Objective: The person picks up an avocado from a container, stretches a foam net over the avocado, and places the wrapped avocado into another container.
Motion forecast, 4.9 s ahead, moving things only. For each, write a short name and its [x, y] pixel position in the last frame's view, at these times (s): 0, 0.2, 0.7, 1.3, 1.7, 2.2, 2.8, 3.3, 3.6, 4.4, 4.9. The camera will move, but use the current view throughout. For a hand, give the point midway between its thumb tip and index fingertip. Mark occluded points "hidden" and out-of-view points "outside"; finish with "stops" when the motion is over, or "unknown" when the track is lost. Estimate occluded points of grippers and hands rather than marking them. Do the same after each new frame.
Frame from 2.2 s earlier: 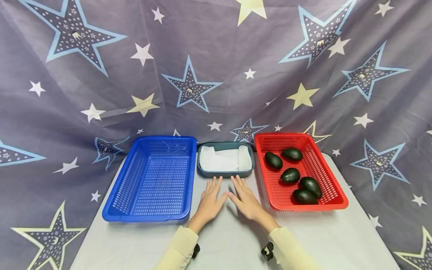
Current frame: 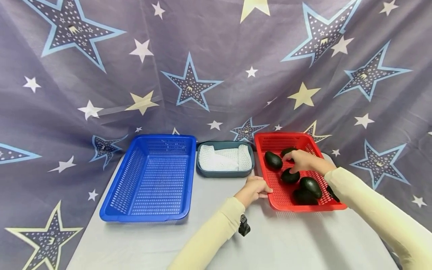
dark green avocado: [290, 176] [290, 176] [286, 176] [285, 177] [285, 177] [282, 167] [276, 155] [263, 163] [253, 166] [233, 175] [228, 183]
left hand: [263, 185] [263, 185] [262, 186] [263, 186] [262, 186] [263, 186] [264, 186] [245, 165] [239, 164] [220, 171] [217, 178]
right hand: [280, 167] [280, 170] [281, 174] [281, 178] [280, 179] [274, 170] [268, 156] [257, 160] [247, 162] [235, 173] [231, 180]

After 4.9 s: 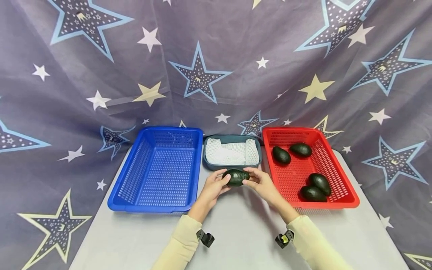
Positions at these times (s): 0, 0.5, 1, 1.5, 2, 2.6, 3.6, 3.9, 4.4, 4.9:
dark green avocado: [236, 178] [234, 182] [232, 186] [232, 187] [232, 188] [232, 191] [231, 192] stops
left hand: [223, 172] [223, 177] [221, 181] [221, 182] [221, 182] [222, 184] [222, 186] stops
right hand: [238, 175] [237, 180] [234, 184] [234, 186] [234, 185] [240, 147] [241, 155] [242, 158] [248, 148] [256, 142]

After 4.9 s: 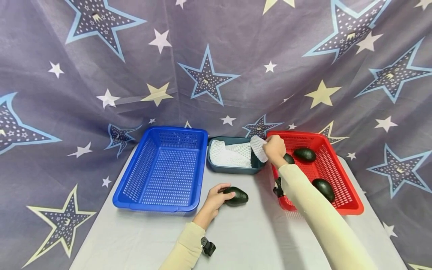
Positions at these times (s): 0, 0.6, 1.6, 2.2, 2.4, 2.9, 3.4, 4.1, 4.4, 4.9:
white foam net sleeve: [259, 149] [257, 146] [239, 167] [234, 168] [231, 172] [244, 175] [245, 170] [241, 173] [245, 174] [244, 186]
left hand: [227, 188] [225, 180] [223, 165] [218, 161] [230, 170] [231, 170] [230, 170] [228, 167] [228, 171] [229, 184]
right hand: [261, 145] [261, 143] [247, 164] [243, 166] [239, 167] [237, 170] [237, 167] [239, 166] [242, 169] [247, 186]

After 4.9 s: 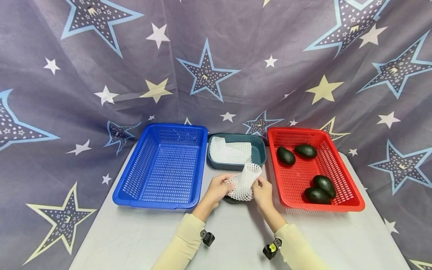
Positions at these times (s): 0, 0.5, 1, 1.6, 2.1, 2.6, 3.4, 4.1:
white foam net sleeve: [244, 183] [245, 188] [243, 191] [236, 185] [233, 180] [231, 182] [232, 184] [233, 187]
left hand: [229, 181] [229, 184] [227, 184] [218, 181] [216, 182] [215, 184] [216, 184] [217, 187]
right hand: [247, 183] [245, 189] [243, 195] [236, 189] [234, 182] [234, 182] [235, 186] [236, 189]

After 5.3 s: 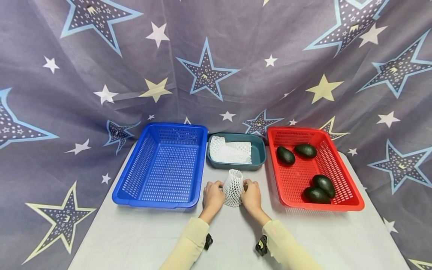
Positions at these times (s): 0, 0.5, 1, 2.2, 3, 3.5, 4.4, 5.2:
dark green avocado: [233, 192] [232, 192] [234, 187] [237, 169] [228, 160] [214, 152] [189, 138] [186, 142]
white foam net sleeve: [233, 188] [232, 189] [234, 184] [237, 167] [228, 158] [214, 150] [189, 136] [186, 141]
left hand: [217, 188] [218, 189] [223, 188] [224, 174] [218, 161] [208, 153] [183, 138] [181, 144]
right hand: [238, 188] [234, 190] [233, 187] [236, 171] [228, 163] [215, 156] [199, 168] [195, 169]

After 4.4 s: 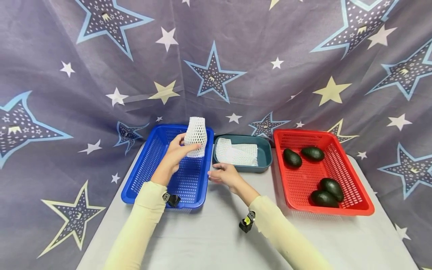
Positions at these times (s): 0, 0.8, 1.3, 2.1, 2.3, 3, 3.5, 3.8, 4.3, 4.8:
dark green avocado: [196, 139] [193, 144] [197, 150] stops
white foam net sleeve: [196, 137] [193, 142] [197, 149] stops
left hand: [190, 139] [188, 145] [191, 151] [188, 153] [188, 154] [189, 146] [227, 146] [261, 166] [279, 179] [278, 179]
right hand: [206, 169] [202, 170] [202, 170] [202, 169] [202, 169] [204, 168] [241, 137] [274, 135] [289, 147] [286, 154]

